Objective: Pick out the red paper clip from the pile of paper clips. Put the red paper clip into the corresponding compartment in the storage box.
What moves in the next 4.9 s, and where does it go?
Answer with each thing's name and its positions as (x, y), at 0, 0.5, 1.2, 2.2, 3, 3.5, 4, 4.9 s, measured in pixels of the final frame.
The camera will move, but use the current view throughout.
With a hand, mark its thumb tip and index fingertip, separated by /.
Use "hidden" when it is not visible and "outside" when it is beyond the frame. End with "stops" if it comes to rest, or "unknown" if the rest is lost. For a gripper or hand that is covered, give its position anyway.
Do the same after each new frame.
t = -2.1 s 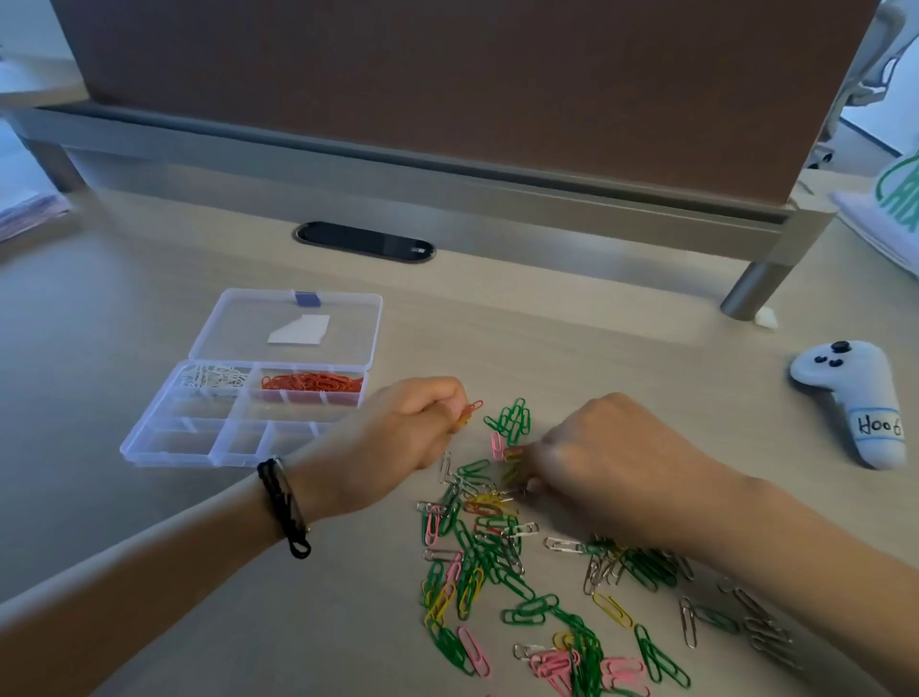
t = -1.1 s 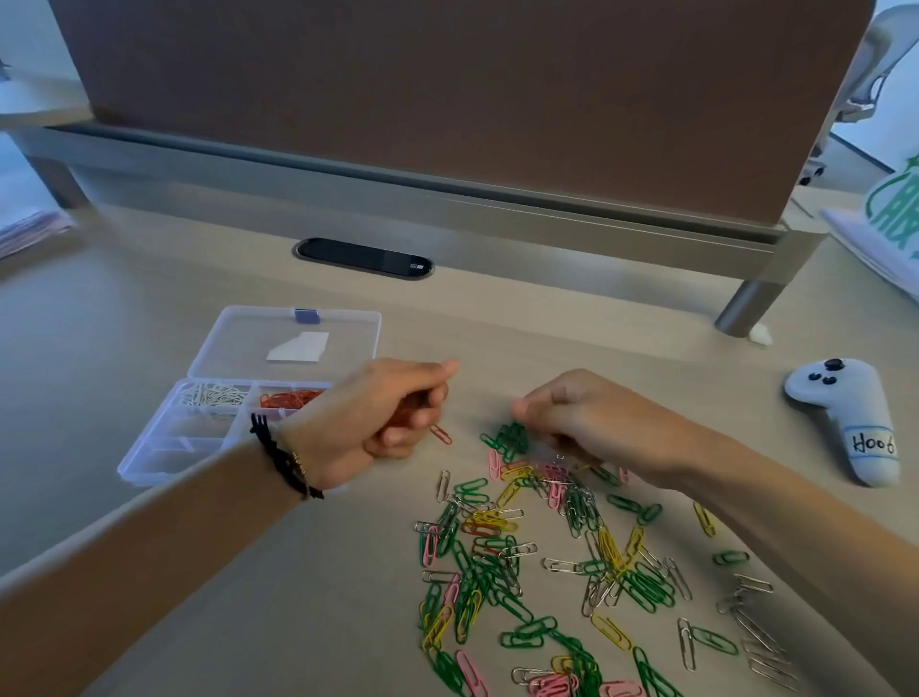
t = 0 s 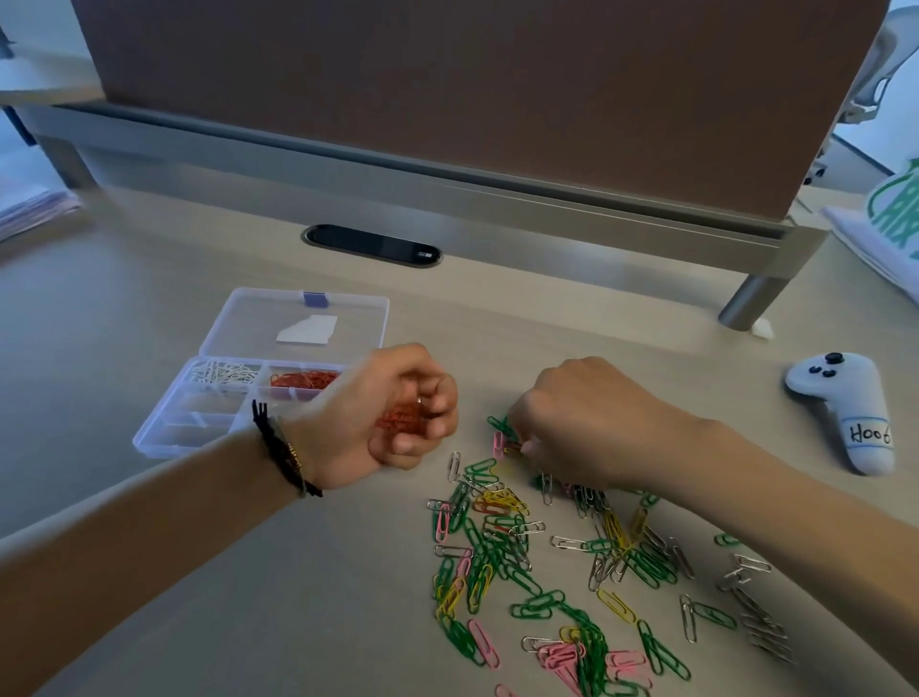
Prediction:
bunch of red paper clips: (405, 417) hidden hidden (427, 387) (385, 356) (264, 308) (290, 334) (335, 380)
left hand: (450, 381)/(439, 410) (508, 491)/(500, 484) (442, 413)/(415, 440) (432, 388)/(435, 378) (362, 331)/(344, 306) (251, 284)/(242, 282) (338, 269)/(323, 316) (313, 264)/(316, 314)
right hand: (526, 436)/(549, 439) (563, 430)/(588, 448) (510, 502)/(506, 496) (503, 500)/(536, 494) (378, 259)/(318, 287) (324, 355)/(325, 282) (321, 470)/(335, 349) (326, 472)/(348, 348)

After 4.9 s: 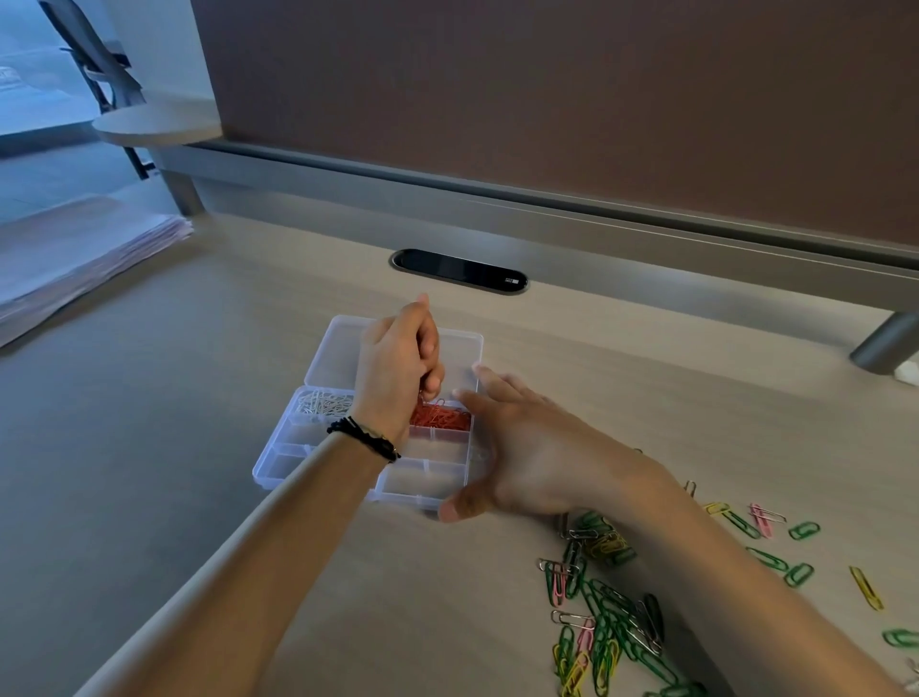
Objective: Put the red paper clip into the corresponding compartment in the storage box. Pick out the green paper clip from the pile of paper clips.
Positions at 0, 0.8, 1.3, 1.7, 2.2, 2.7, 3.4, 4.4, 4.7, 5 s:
left hand: (421, 299)/(426, 352) (397, 287)/(428, 351) (401, 405)/(436, 398) (389, 415)/(410, 386) (391, 417)/(406, 391) (396, 415)/(409, 387) (396, 414)/(413, 385) (622, 475)/(626, 453) (612, 452)/(617, 457) (588, 433)/(607, 437)
right hand: (435, 517)/(447, 383) (431, 517)/(443, 383) (434, 451)/(427, 456) (424, 461)/(433, 466) (439, 424)/(452, 432) (433, 458)/(439, 461) (447, 401)/(454, 410) (662, 479)/(646, 477) (669, 466)/(678, 472) (711, 462)/(687, 449)

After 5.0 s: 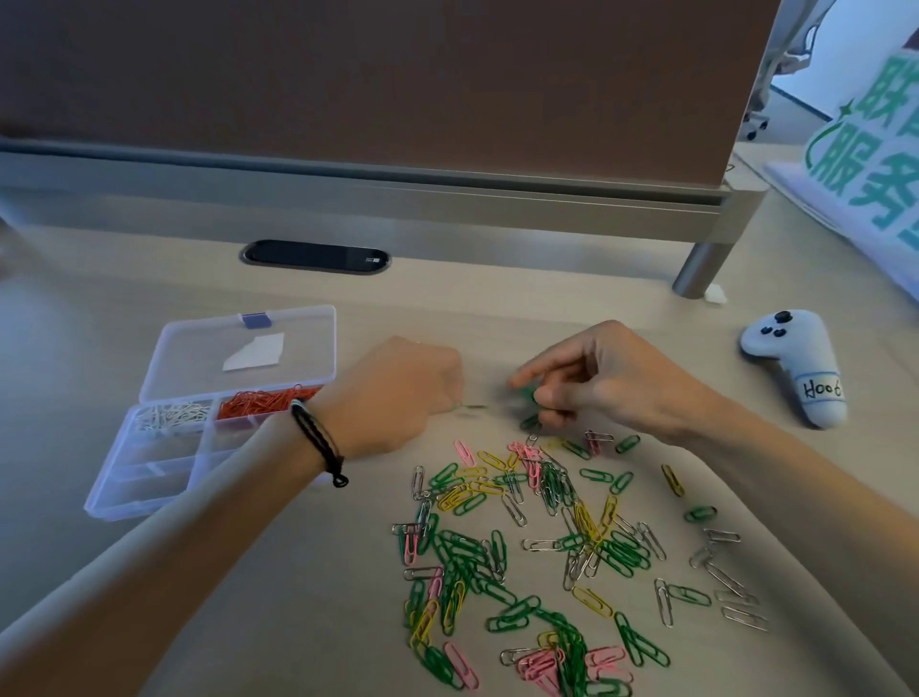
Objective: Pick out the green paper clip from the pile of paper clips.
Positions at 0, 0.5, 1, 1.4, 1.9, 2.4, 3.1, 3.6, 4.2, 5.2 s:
large bunch of green paper clips: hidden hidden hidden hidden (583, 404) (600, 415) (628, 431) hidden hidden (623, 521)
left hand: (443, 396)/(457, 396) (469, 371)/(443, 392) (552, 421)/(559, 423) (602, 430)/(595, 429) (602, 383)/(584, 406) (598, 456)/(598, 455) (626, 422)/(619, 439) (666, 470)/(625, 479) (650, 464)/(616, 476) (635, 467)/(625, 494)
right hand: (542, 400)/(520, 393) (529, 387)/(536, 399) (577, 390)/(585, 395) (638, 376)/(662, 386) (702, 406)/(729, 392) (629, 441)/(617, 429) (709, 412)/(724, 409) (754, 445)/(768, 434) (697, 499)/(691, 496) (699, 568)/(693, 579)

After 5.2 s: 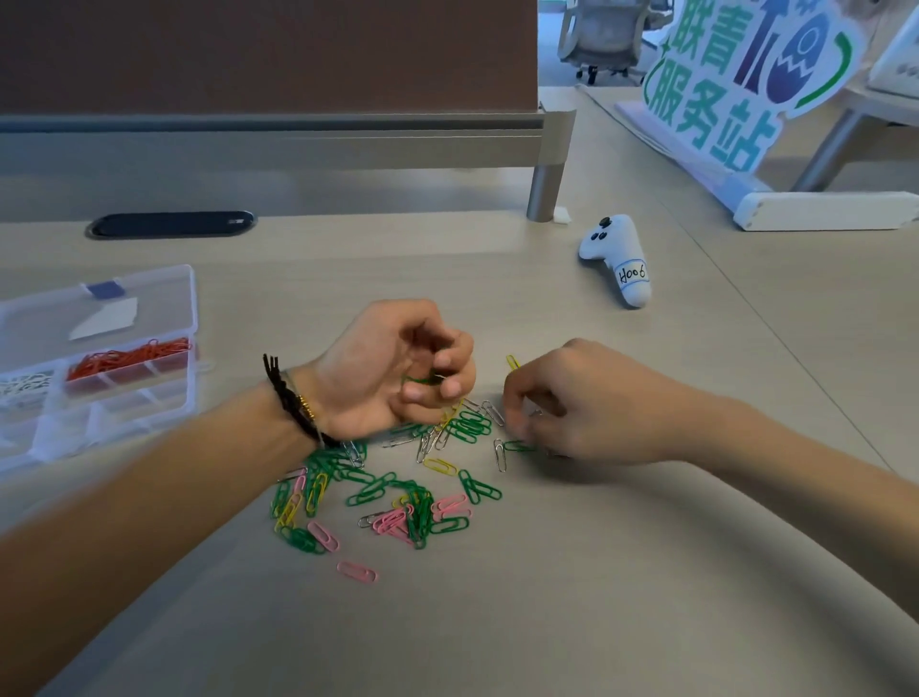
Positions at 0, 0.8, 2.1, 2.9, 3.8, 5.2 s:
large bunch of green paper clips: (428, 378) hidden hidden hidden hidden (394, 385)
left hand: (453, 344)/(437, 362) (458, 400)/(463, 403) (467, 385)/(426, 417) (455, 418)/(446, 420) (419, 506)/(410, 485) (396, 391)/(375, 390)
right hand: (521, 420)/(518, 430) (554, 429)/(557, 427) (493, 350)/(518, 379) (523, 422)/(524, 410) (476, 453)/(469, 445) (418, 368)/(416, 381)

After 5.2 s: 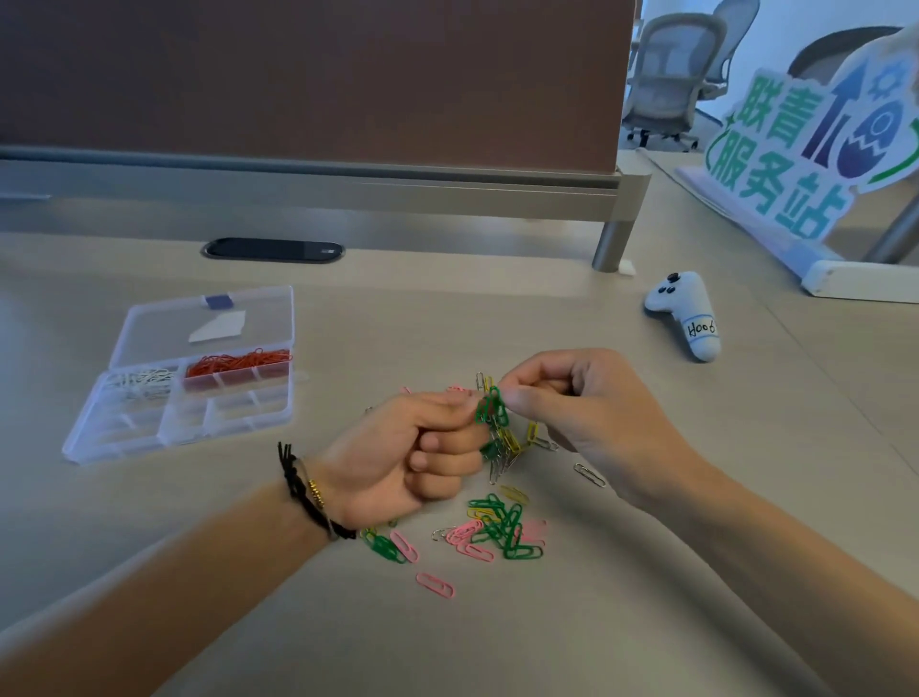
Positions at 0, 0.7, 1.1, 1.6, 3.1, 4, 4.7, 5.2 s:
large bunch of green paper clips: (485, 410) (438, 431) (446, 383) (389, 362) (394, 359) (310, 381) hidden hidden
small bunch of green paper clips: hidden hidden hidden hidden (439, 347) hidden hidden (465, 394)
left hand: (487, 415)/(469, 412) (469, 383)/(463, 407) (460, 343)/(461, 359) (424, 327)/(428, 332) (404, 336)/(402, 361) (356, 343)/(339, 372) (391, 403)/(392, 408) (401, 404)/(409, 404)
right hand: (507, 396)/(504, 408) (450, 372)/(455, 385) (444, 286)/(407, 328) (488, 370)/(476, 376) (449, 344)/(469, 367) (404, 400)/(393, 401) (408, 387)/(423, 391) (466, 395)/(455, 399)

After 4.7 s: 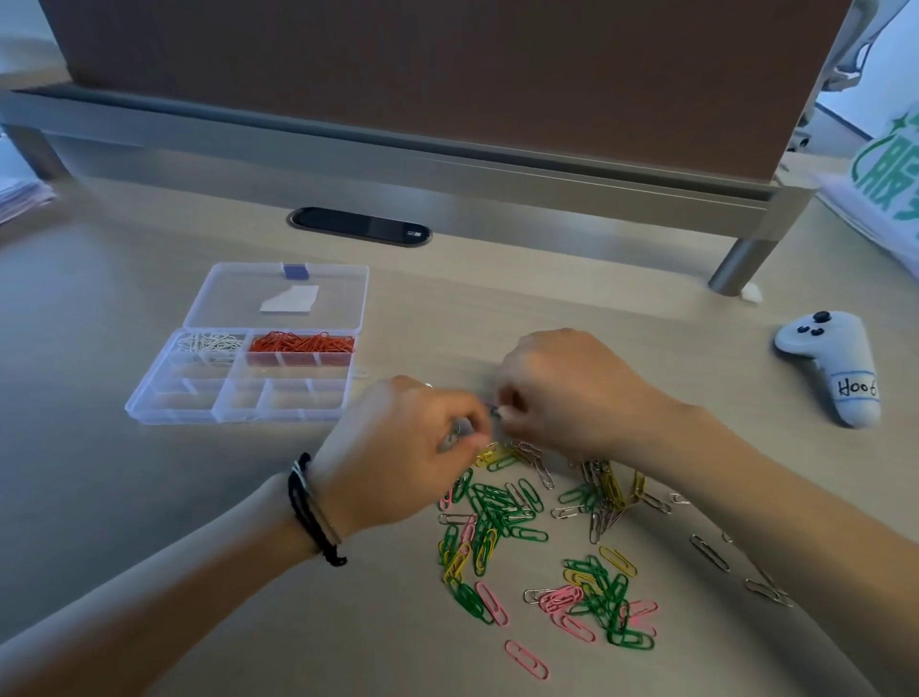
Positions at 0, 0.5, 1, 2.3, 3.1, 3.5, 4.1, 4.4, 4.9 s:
large bunch of green paper clips: hidden hidden (519, 413) hidden (467, 416) (451, 430) (461, 396) (397, 408) (369, 424)
small bunch of green paper clips: hidden (576, 436) (584, 433) (566, 473) (568, 474) (572, 454) (579, 420) hidden hidden
left hand: (490, 431)/(488, 436) (494, 429)/(502, 429) (532, 416)/(530, 417) (546, 479)/(543, 480) (510, 390)/(505, 409) (522, 446)/(478, 459) (492, 368)/(483, 382) (432, 373)/(424, 395) (437, 411)/(440, 447)
right hand: (503, 410)/(520, 418) (578, 437)/(563, 439) (585, 422)/(570, 434) (578, 460)/(598, 464) (566, 471)/(590, 467) (568, 454)/(598, 462) (545, 398)/(582, 436) (529, 403)/(545, 430) (491, 470)/(480, 470)

